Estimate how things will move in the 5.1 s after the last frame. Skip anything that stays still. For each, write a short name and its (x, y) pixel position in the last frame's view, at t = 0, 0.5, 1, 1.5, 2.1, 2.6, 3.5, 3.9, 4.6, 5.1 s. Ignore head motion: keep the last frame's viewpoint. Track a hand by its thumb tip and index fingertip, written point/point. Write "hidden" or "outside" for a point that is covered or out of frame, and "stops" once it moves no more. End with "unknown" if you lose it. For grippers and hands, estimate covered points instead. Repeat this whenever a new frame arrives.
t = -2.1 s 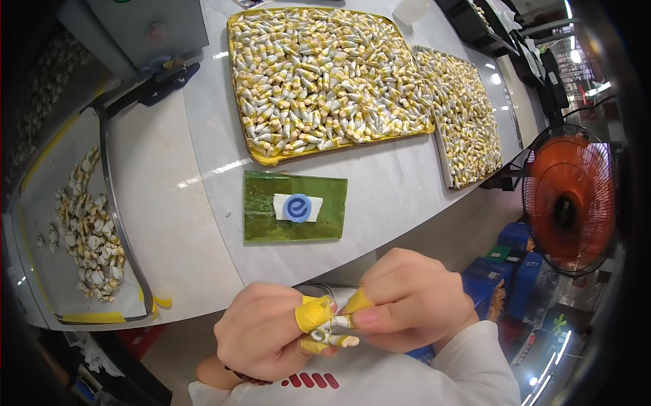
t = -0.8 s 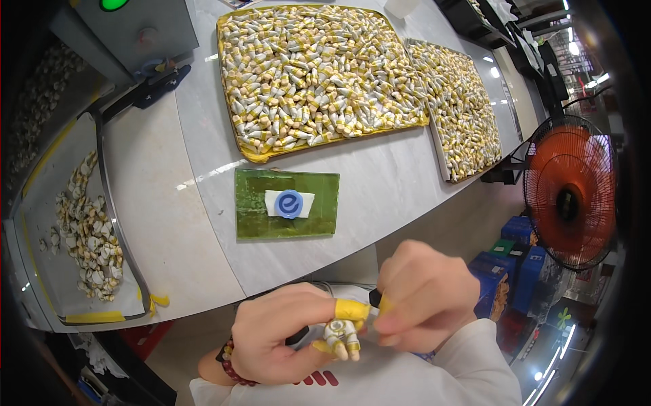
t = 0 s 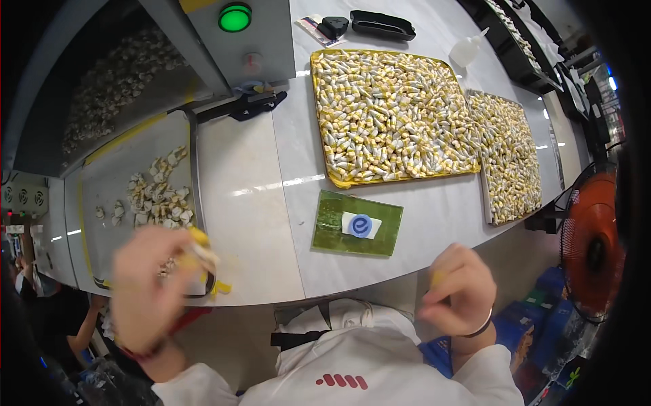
white and gold figurine body: hidden hidden (142, 282) (296, 300) (266, 268) (302, 286) (352, 318) (361, 317) (331, 320) (323, 318)
small white and gold figurine arm: hidden hidden hidden hidden hidden hidden hidden (373, 319) (346, 329) (338, 327)
left hand: (194, 263)/(191, 238) (110, 125)/(105, 118) (110, 274)/(150, 271) (293, 306)/(300, 290) (248, 265)/(275, 247) (280, 282)/(319, 275) (339, 309)/(359, 314) (365, 337)/(368, 302) (341, 340)/(335, 302) (330, 338)/(326, 299)
right hand: (412, 311)/(424, 298) (463, 265)/(474, 262) (450, 146)/(449, 142) (448, 149)/(445, 144) (381, 241)/(377, 234) (385, 244)/(381, 236) (375, 313)/(367, 298) (392, 319)/(381, 310) (520, 174)/(519, 164) (515, 162)/(512, 157)

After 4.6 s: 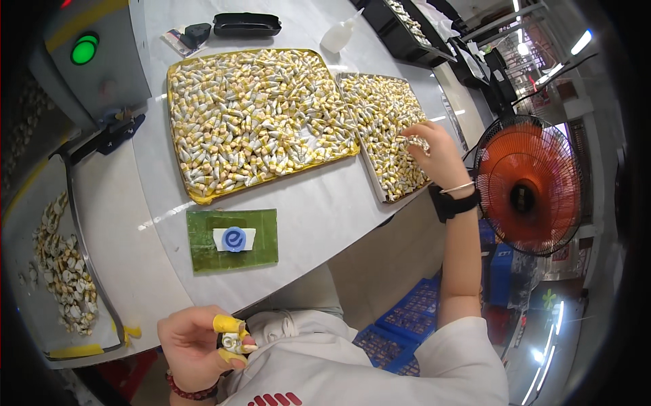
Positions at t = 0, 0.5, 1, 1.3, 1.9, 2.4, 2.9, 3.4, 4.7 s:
white and gold figurine body: (231, 342) (222, 342) (210, 343) (205, 344) (217, 339) (205, 342) (251, 351) (273, 355) (278, 340)
small white and gold figurine arm: (249, 348) (241, 348) (227, 350) (222, 352) (235, 347) (223, 350) (274, 353) (295, 356) (291, 350)
small white and gold figurine arm: hidden hidden hidden hidden (309, 224) (290, 274) (267, 337) (278, 344) (295, 339)
left hand: (247, 361)/(230, 322) (234, 361)/(221, 321) (218, 363)/(203, 323) (214, 369)/(203, 325) (221, 364)/(212, 322) (218, 369)/(204, 326) (271, 355)/(237, 334) (282, 353)/(258, 342) (283, 355)/(269, 321)
right hand: (412, 146)/(409, 137) (405, 137)/(401, 132) (404, 138)/(404, 136) (387, 146)/(389, 147) (322, 221)/(316, 211) (258, 246)/(249, 241) (278, 329)/(261, 325) (281, 337)/(273, 333) (294, 342)/(286, 332)

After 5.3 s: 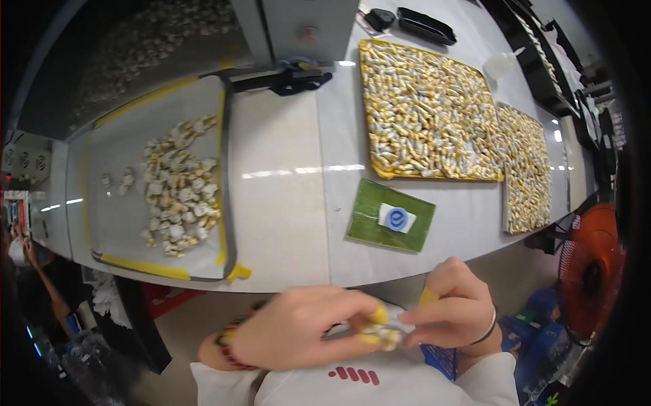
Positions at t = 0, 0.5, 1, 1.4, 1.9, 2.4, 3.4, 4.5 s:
white and gold figurine body: hidden hidden hidden hidden (365, 328) (352, 322) (399, 328) (424, 328)
left hand: (362, 342)/(368, 311) (116, 96)/(106, 88) (107, 89)/(109, 83) (327, 337)/(346, 325) (349, 343)/(385, 320) (323, 338)/(366, 310) (392, 308)/(400, 321) (420, 308)/(419, 320)
right hand: (404, 339)/(407, 316) (460, 288)/(467, 266) (506, 196)/(507, 188) (478, 142)/(473, 134) (456, 203)/(456, 195) (409, 231)/(407, 226) (426, 313)/(423, 300) (446, 311)/(446, 304)

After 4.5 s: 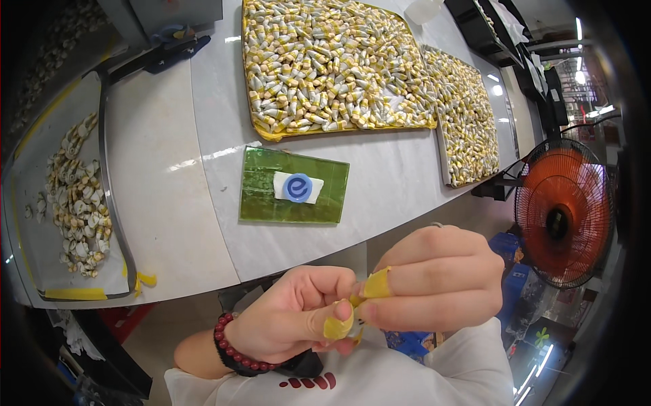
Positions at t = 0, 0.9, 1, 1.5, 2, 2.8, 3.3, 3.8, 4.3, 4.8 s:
white and gold figurine body: (355, 325) (372, 306) (371, 301) (345, 310) (329, 310) (281, 320) (253, 304) (301, 320) (322, 323) (338, 321)
small white and gold figurine arm: hidden (385, 299) (384, 295) (357, 322) (337, 322) (296, 332) (268, 315) (323, 328) (345, 327) (357, 328)
small white and gold figurine arm: hidden hidden hidden hidden hidden (325, 199) (330, 245) (337, 306) (342, 314) (355, 310)
left hand: (340, 304)/(349, 313) (352, 292)/(377, 295) (354, 310)/(374, 284) (351, 327)/(352, 288) (332, 329)/(333, 289) (285, 343)/(282, 296) (257, 329)/(248, 287) (315, 320)/(294, 300) (329, 319)/(322, 305) (344, 321)/(339, 300)
right hand: (379, 304)/(375, 298) (389, 293)/(392, 286) (392, 294)/(395, 291) (491, 214)/(500, 203) (482, 136)/(485, 130) (341, 208)/(334, 198) (320, 208)/(313, 198) (352, 301)/(351, 294) (351, 311)/(357, 305) (363, 310)/(366, 306)

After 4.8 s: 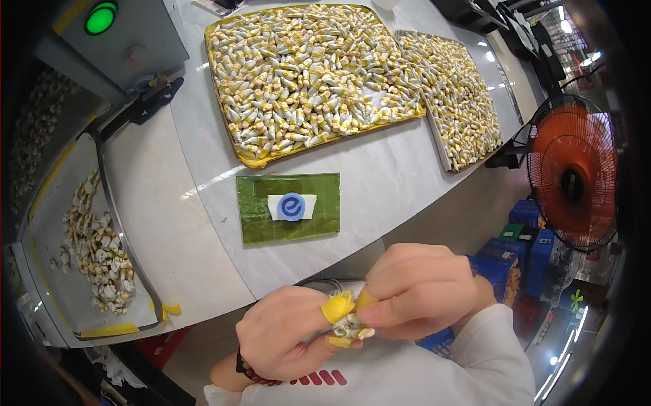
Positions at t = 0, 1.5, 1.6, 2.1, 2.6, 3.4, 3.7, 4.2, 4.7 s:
white and gold figurine body: (346, 328) (350, 322) (332, 326) hidden hidden hidden hidden hidden hidden
white and gold figurine body: hidden hidden hidden hidden hidden hidden (161, 384) (316, 326) (303, 325)
small white and gold figurine arm: (364, 333) (360, 333) (344, 334) hidden hidden hidden hidden hidden hidden
small white and gold figurine arm: hidden hidden hidden hidden hidden hidden (412, 187) (331, 205) hidden
left hand: (354, 326)/(342, 309) (334, 336)/(326, 310) (326, 334)/(317, 310) (43, 154)/(37, 145) (54, 140)/(48, 130) (36, 150)/(33, 137) (156, 402)/(168, 360) (311, 342)/(321, 310) (296, 340)/(312, 308)
right hand: (366, 316)/(364, 315) (357, 337)/(350, 326) (355, 339)/(346, 326) (371, 292)/(373, 287) (438, 147)/(441, 140) (450, 102)/(446, 92) (420, 184)/(423, 178) (341, 211)/(342, 206) (326, 216)/(313, 208)

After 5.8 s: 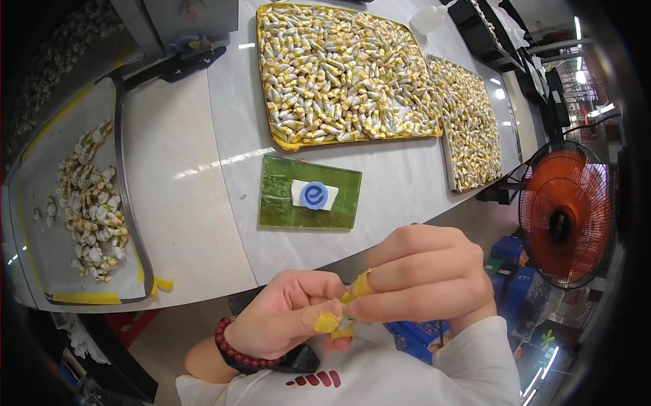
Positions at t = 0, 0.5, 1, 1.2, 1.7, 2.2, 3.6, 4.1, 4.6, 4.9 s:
white and gold figurine body: (344, 323) (355, 320) (311, 305) (298, 291) (290, 287) (295, 302) (308, 329) (327, 337) (333, 339) (344, 315)
small white and gold figurine arm: hidden (376, 317) (324, 313) (312, 297) (304, 292) (312, 310) (332, 338) (353, 341) (358, 342) (365, 320)
small white and gold figurine arm: hidden hidden hidden hidden hidden (381, 185) (338, 319) (353, 322) (355, 325) (359, 301)
left hand: (332, 304)/(343, 316) (362, 346)/(348, 300) (327, 322)/(309, 284) (313, 309)/(292, 272) (299, 301)/(284, 266) (308, 319)/(296, 281) (333, 325)/(314, 299) (333, 331)/(325, 305) (336, 329)/(332, 305) (356, 314)/(334, 280)
right hand: (369, 306)/(362, 295) (393, 317)/(385, 314) (508, 134)/(512, 121) (480, 136)/(481, 123) (472, 131)/(476, 124) (407, 186)/(401, 179) (350, 316)/(352, 311) (361, 320)/(367, 316) (363, 319)/(371, 317) (361, 306)/(370, 301)

